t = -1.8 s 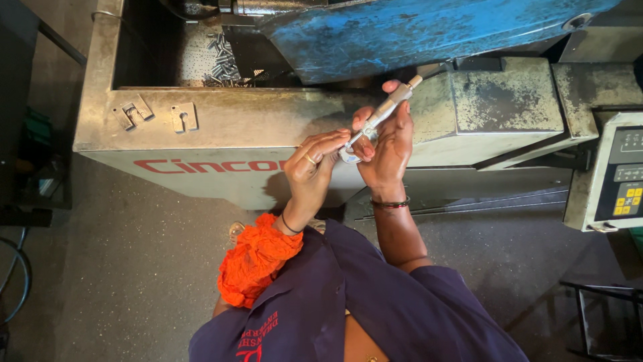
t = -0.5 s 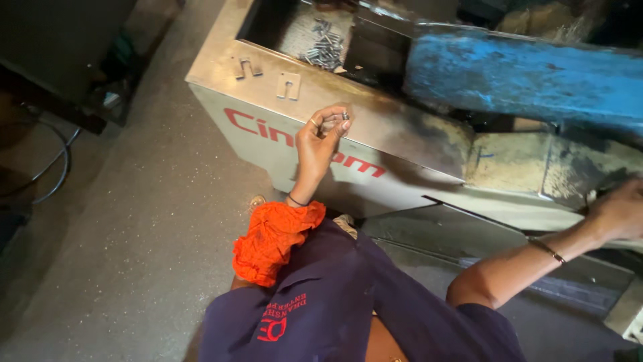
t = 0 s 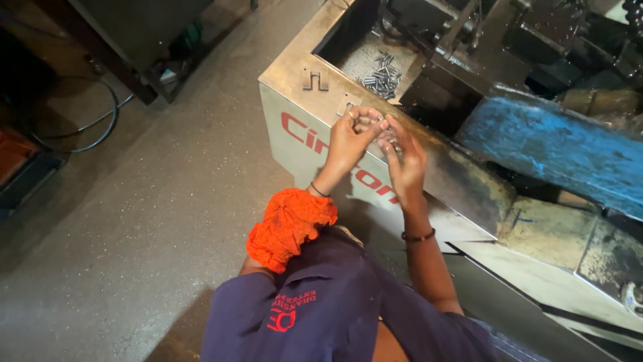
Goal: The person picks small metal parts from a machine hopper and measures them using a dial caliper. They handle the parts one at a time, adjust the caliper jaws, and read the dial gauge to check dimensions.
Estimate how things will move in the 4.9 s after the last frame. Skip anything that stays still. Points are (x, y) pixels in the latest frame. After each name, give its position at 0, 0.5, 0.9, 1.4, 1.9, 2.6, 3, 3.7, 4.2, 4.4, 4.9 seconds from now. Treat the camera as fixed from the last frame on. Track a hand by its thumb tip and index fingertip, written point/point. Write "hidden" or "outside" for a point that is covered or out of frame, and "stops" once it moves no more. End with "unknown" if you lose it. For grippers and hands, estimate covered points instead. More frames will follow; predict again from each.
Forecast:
small steel pin: (381, 121) (391, 113) (386, 115) (384, 116) (378, 119) (381, 137) (387, 143) (389, 148) (393, 148) (390, 150) (396, 141)
square gauge plate with keyhole slot: (349, 105) (351, 116) (352, 124) (342, 133) (340, 136) (370, 136) (379, 137) (379, 142) (380, 142) (381, 144) (376, 140)
left hand: (384, 125)/(379, 117) (361, 122)/(355, 94) (367, 137)/(344, 110) (357, 129)/(330, 119) (354, 132)/(331, 122) (354, 114)/(369, 120) (365, 110)/(379, 122) (366, 115)/(378, 120) (367, 114)/(378, 125) (367, 115)/(379, 125) (367, 110)/(368, 118)
right hand: (381, 144)/(390, 120) (389, 120)/(389, 111) (386, 122)/(386, 113) (384, 122)/(384, 114) (379, 124)/(381, 115) (389, 146)/(384, 135) (393, 150)/(389, 141) (392, 156)/(394, 147) (395, 154)/(399, 144) (393, 155)/(394, 146) (397, 147)/(400, 141)

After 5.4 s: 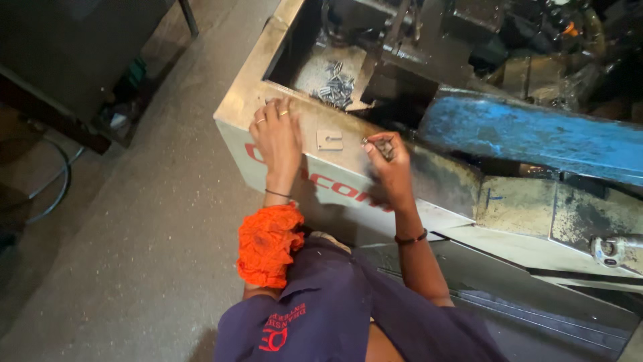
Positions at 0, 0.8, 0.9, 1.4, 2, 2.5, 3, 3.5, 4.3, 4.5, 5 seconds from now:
small steel pin: (367, 143) (333, 131) (332, 133) (331, 140) (343, 148) (353, 157) (365, 170) (366, 174) (367, 176) (370, 182) (354, 193)
U-shaped metal snap gauge: (269, 112) (264, 121) (263, 124) (277, 144) (333, 147) (346, 158) (366, 173) (368, 178) (362, 176) (364, 181) (355, 196)
left hand: (299, 117)/(286, 97) (280, 118)/(250, 109) (279, 121)/(248, 112) (286, 134)/(261, 129) (315, 127)/(330, 125) (328, 135)/(344, 137) (348, 147)/(355, 145) (351, 147)/(360, 151) (343, 152)/(358, 154) (345, 159)/(359, 160) (336, 175)/(342, 174)
right hand: (367, 146)/(372, 139) (335, 139)/(330, 127) (334, 140)/(329, 129) (337, 139)/(335, 132) (349, 155)/(344, 142) (360, 165)/(359, 154) (368, 169)/(368, 167) (370, 173)/(367, 171) (373, 181)/(376, 172) (375, 186)/(378, 178) (356, 192)/(360, 194)

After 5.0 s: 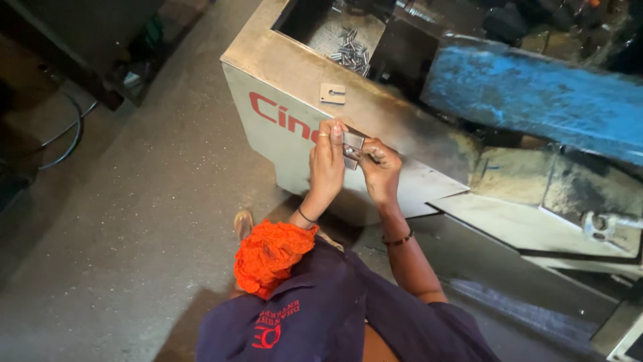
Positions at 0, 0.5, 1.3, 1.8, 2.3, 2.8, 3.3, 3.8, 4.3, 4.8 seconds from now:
small steel pin: (353, 153) (275, 129) (306, 49) outside outside outside outside outside outside outside
U-shaped metal snap gauge: (352, 150) (271, 126) (271, 62) (271, 62) hidden hidden hidden hidden hidden hidden
left hand: (335, 128)/(342, 130) (255, 104)/(268, 109) (252, 38)/(268, 22) (147, 6)/(176, 15) outside outside outside outside outside outside
right hand: (354, 153)/(358, 155) (284, 131)/(283, 127) (296, 45)/(296, 41) outside outside outside outside outside outside outside

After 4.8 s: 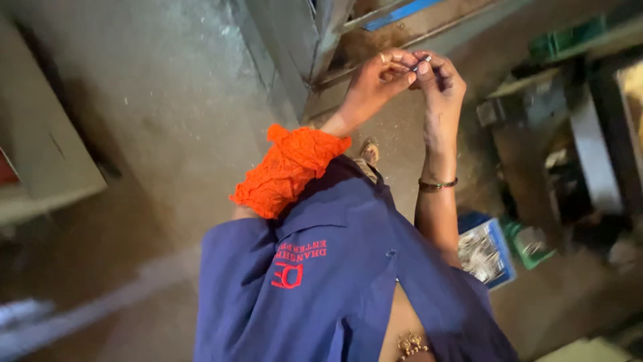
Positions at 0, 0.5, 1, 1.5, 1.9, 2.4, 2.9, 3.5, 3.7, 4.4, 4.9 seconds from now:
small steel pin: (420, 64) (374, 50) (336, 71) (340, 97) (346, 109) (314, 138) hidden hidden hidden (69, 123) (69, 121)
dial caliper with orange bezel: hidden hidden hidden hidden (472, 25) (376, 122) (267, 138) (209, 128) (188, 114) (112, 84) (106, 94)
left hand: (412, 78)/(412, 63) (381, 60)/(373, 44) (344, 79)/(339, 63) (348, 104)/(351, 89) (352, 118)/(357, 102) (325, 135)/(329, 128) (222, 142)/(237, 137) (171, 139)/(187, 131) (153, 129)/(160, 116) (71, 127)/(65, 106) (70, 124)/(67, 104)
right hand: (422, 68)/(417, 61) (387, 16)/(383, 12) outside outside (451, 81)/(448, 73) (381, 145)/(378, 140) (280, 156)/(291, 138) (212, 149)/(231, 133) (195, 133)/(191, 99) (126, 105)/(139, 90) (119, 116)/(124, 91)

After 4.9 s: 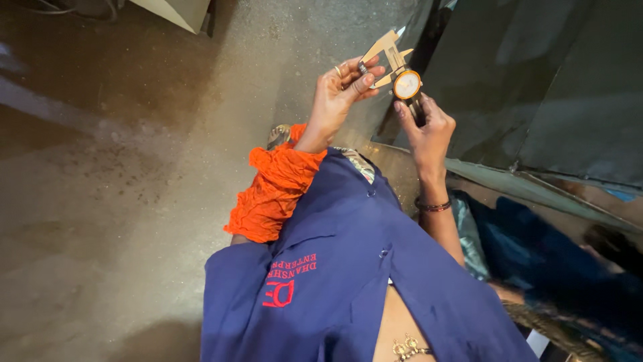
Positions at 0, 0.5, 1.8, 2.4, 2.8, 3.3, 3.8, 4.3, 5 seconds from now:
small steel pin: (365, 71) (366, 79) (368, 80) (364, 84) (363, 81) (365, 81) (365, 80) (363, 84) (374, 88)
dial caliper with orange bezel: (407, 84) (408, 95) (407, 96) (406, 98) (403, 96) (405, 97) (405, 96) (403, 98) (423, 105)
left hand: (370, 77)/(374, 60) (371, 84)/(375, 68) (372, 84)/(375, 69) (364, 86)/(364, 71) (362, 84)/(363, 67) (366, 84)/(365, 68) (365, 83)/(366, 67) (363, 85)/(362, 70) (372, 91)/(377, 66)
right hand: (398, 103)/(415, 93) (397, 117)/(416, 104) (398, 120)/(413, 115) (398, 121)/(414, 110) (395, 121)/(411, 108) (396, 121)/(411, 112) (395, 119)/(411, 113) (392, 120)/(411, 115) (411, 126)/(430, 112)

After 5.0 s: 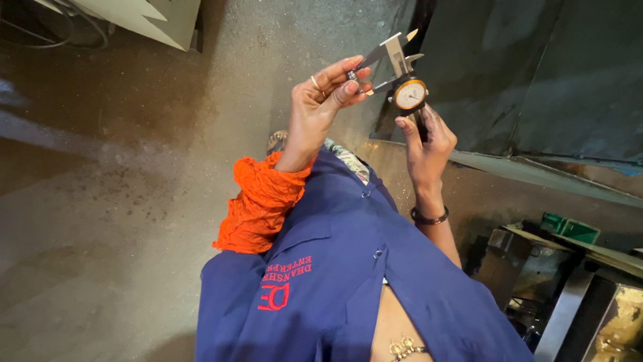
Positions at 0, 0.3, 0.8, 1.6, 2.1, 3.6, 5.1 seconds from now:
dial caliper with orange bezel: (410, 95) (408, 95) (409, 90) (410, 84) (410, 81) (405, 86) (403, 86)
right hand: (400, 117)/(418, 101) (398, 118)/(414, 103) (398, 114)/(418, 109) (397, 110)/(417, 106) (395, 106)/(418, 110) stops

